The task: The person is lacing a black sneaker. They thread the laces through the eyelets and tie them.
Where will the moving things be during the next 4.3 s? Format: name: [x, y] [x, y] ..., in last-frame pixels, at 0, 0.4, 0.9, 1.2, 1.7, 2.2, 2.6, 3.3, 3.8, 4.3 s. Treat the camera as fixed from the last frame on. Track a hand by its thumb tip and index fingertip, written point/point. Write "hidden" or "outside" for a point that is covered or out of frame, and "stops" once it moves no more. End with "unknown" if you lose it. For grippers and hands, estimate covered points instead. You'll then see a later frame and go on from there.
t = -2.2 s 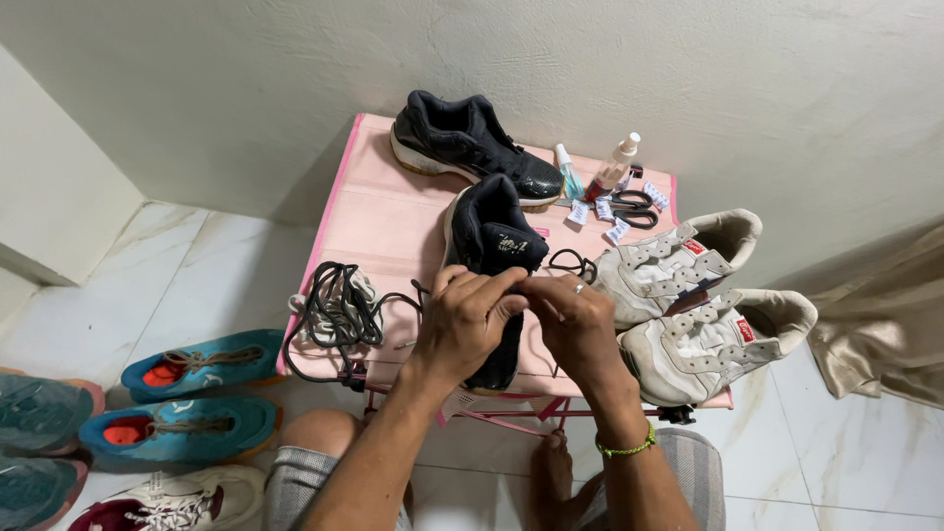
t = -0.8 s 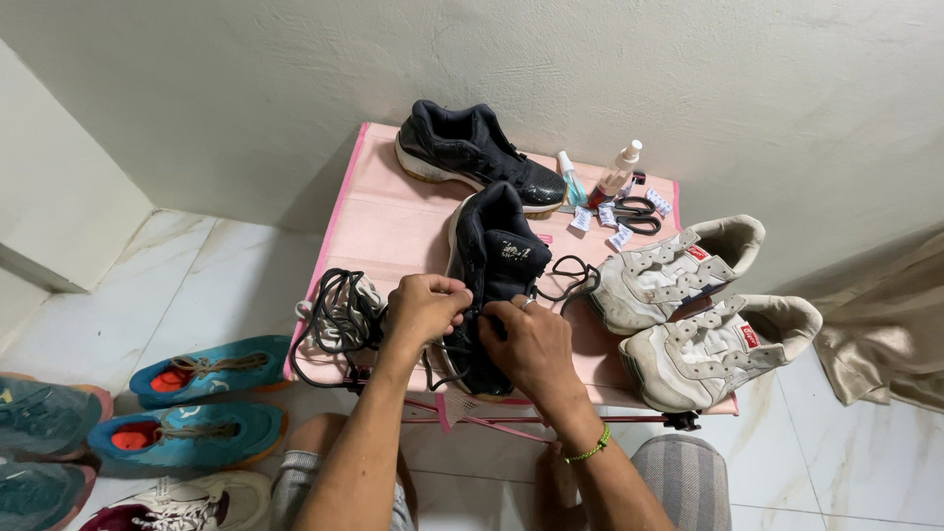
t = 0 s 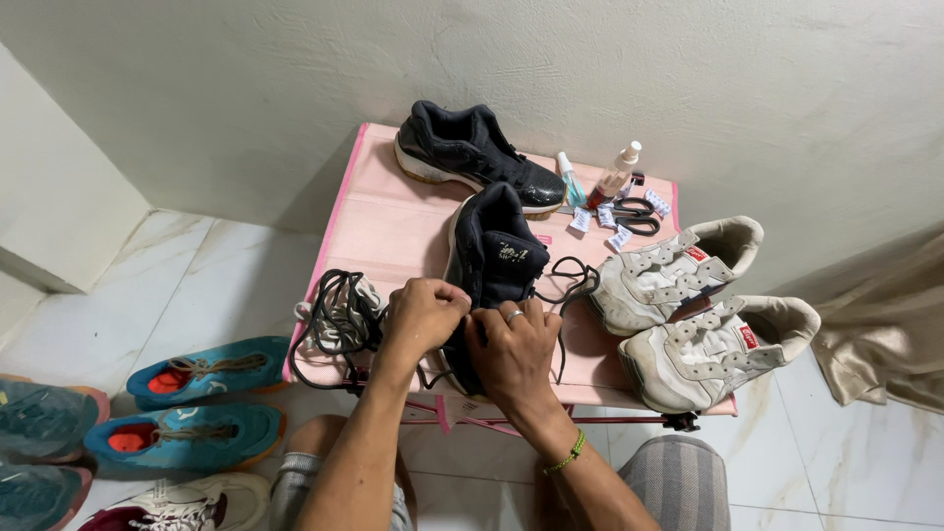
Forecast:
black shoelace: [472, 311] [469, 311] [470, 310] [471, 316] [473, 313] [474, 313] [480, 313] [485, 301] [497, 292] [503, 297]
left hand: [462, 302]/[465, 301] [458, 298]/[465, 301] [456, 298]/[468, 304] [464, 307]/[465, 308] [465, 304]/[465, 314] [471, 305]/[469, 315] [473, 298]/[473, 304] [478, 297]/[487, 294] [492, 294]/[492, 293] [493, 307]/[496, 303]
right hand: [471, 317]/[477, 319] [466, 328]/[470, 317] [477, 324]/[486, 325] [473, 324]/[482, 320] [473, 333]/[483, 328] [470, 326]/[479, 322] [475, 319]/[487, 312] [483, 304]/[484, 297] [503, 290]/[510, 271] [510, 285]/[506, 285]

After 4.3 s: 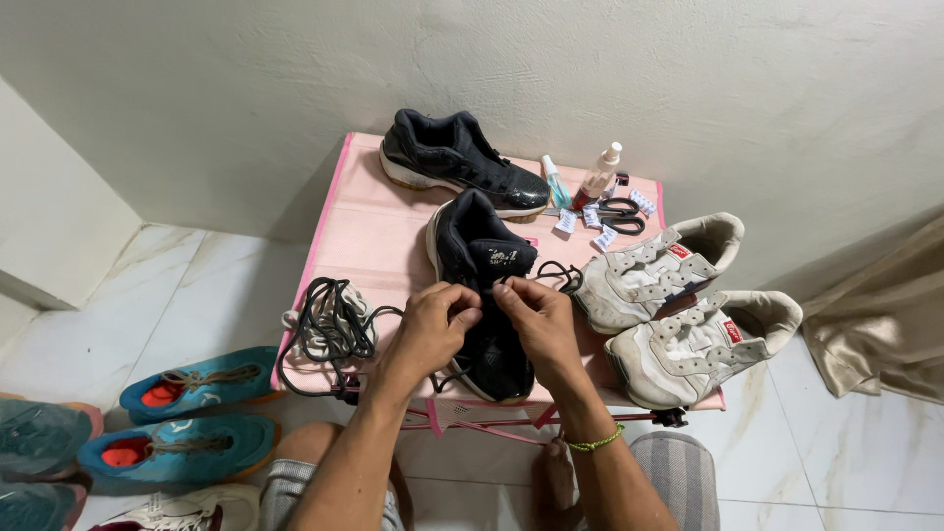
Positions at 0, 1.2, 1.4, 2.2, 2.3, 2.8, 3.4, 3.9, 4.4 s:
black shoelace: [488, 298] [475, 299] [492, 305] [503, 293] [509, 295] [502, 289] [496, 288] [507, 293] [497, 291]
left hand: [479, 308]/[481, 304] [478, 294]/[484, 294] [477, 306]/[476, 301] [476, 318]/[476, 299] [474, 310]/[476, 304] [470, 312]/[469, 309] [471, 313]/[468, 314] [453, 309]/[471, 307] [462, 316]/[473, 304]
right hand: [494, 285]/[491, 286] [467, 299]/[474, 287] [511, 276]/[504, 282] [517, 279]/[516, 280] [538, 279]/[533, 280] [513, 284]/[507, 283] [467, 315]/[505, 282] [480, 315]/[487, 290] [475, 311]/[480, 302]

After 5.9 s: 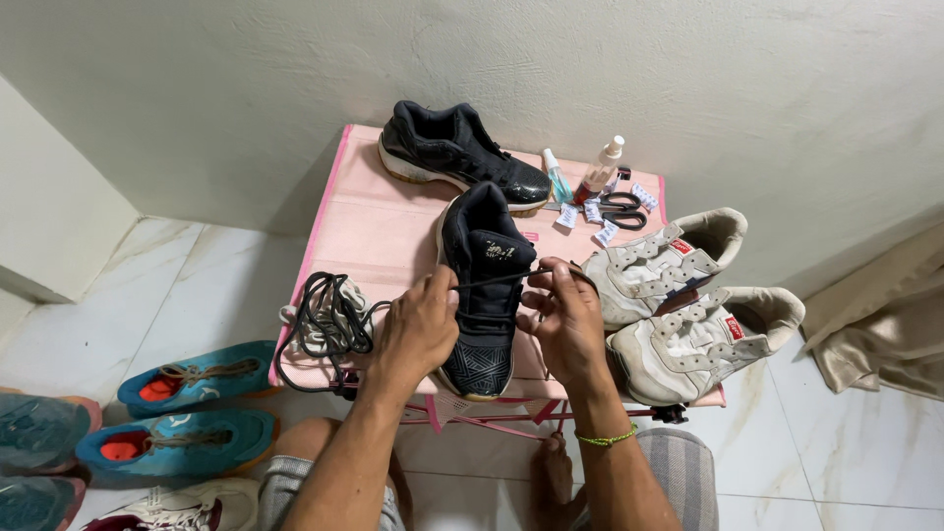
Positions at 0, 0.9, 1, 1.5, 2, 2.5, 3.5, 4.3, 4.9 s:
black shoelace: [499, 280] [499, 282] [499, 281] [509, 290] [512, 303] [505, 286] [506, 293] [501, 279] [502, 297]
left hand: [452, 294]/[457, 294] [443, 266]/[447, 272] [447, 272]/[447, 273] [500, 297]/[509, 295] [470, 281]/[471, 270] [473, 278]/[464, 285] [458, 266]/[454, 284] [492, 287]/[441, 255] [491, 297]/[495, 287]
right hand: [557, 267]/[542, 262] [520, 298]/[524, 286] [521, 294]/[527, 284] [515, 290]/[522, 265] [523, 317]/[522, 307] [529, 295]/[529, 287] [530, 315]/[526, 302] [516, 300]/[505, 286] [520, 288]/[514, 279]

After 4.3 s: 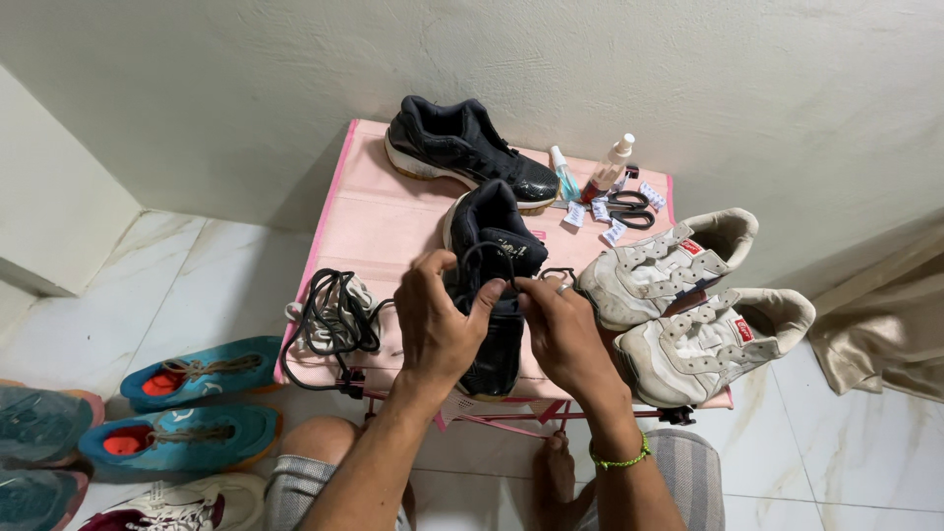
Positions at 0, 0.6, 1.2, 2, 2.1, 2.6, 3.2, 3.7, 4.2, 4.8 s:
black shoelace: [510, 277] [511, 296] [525, 303] [512, 290] [511, 293] [514, 291] [518, 297] [521, 304] [522, 304] [531, 296]
left hand: [501, 286]/[450, 253] [500, 296]/[503, 286] [476, 270]/[482, 245] [454, 270]/[459, 272] [464, 273]/[469, 276] [469, 297]/[498, 305] [439, 308]/[457, 296] [480, 297]/[495, 290] [488, 303]/[499, 299] [524, 293]/[521, 262]
right hand: [525, 299]/[513, 285] [529, 287]/[523, 278] [531, 284]/[528, 274] [538, 303]/[529, 294] [530, 287]/[517, 319] [518, 284]/[505, 284] [563, 271]/[552, 269] [534, 311]/[527, 307] [539, 302]/[531, 304] [527, 296]/[534, 293]

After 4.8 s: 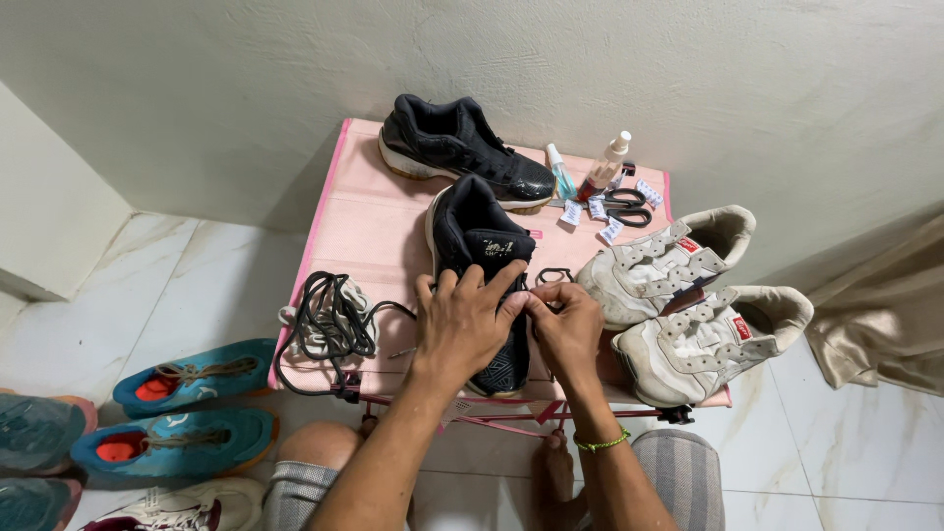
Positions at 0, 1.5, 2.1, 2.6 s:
left hand: [521, 293]/[519, 261] [492, 277]/[506, 251] [490, 279]/[511, 255] [504, 276]/[507, 271]
right hand: [524, 295]/[531, 292] [519, 279]/[521, 277] [588, 255]/[582, 255] [518, 293]/[524, 270]

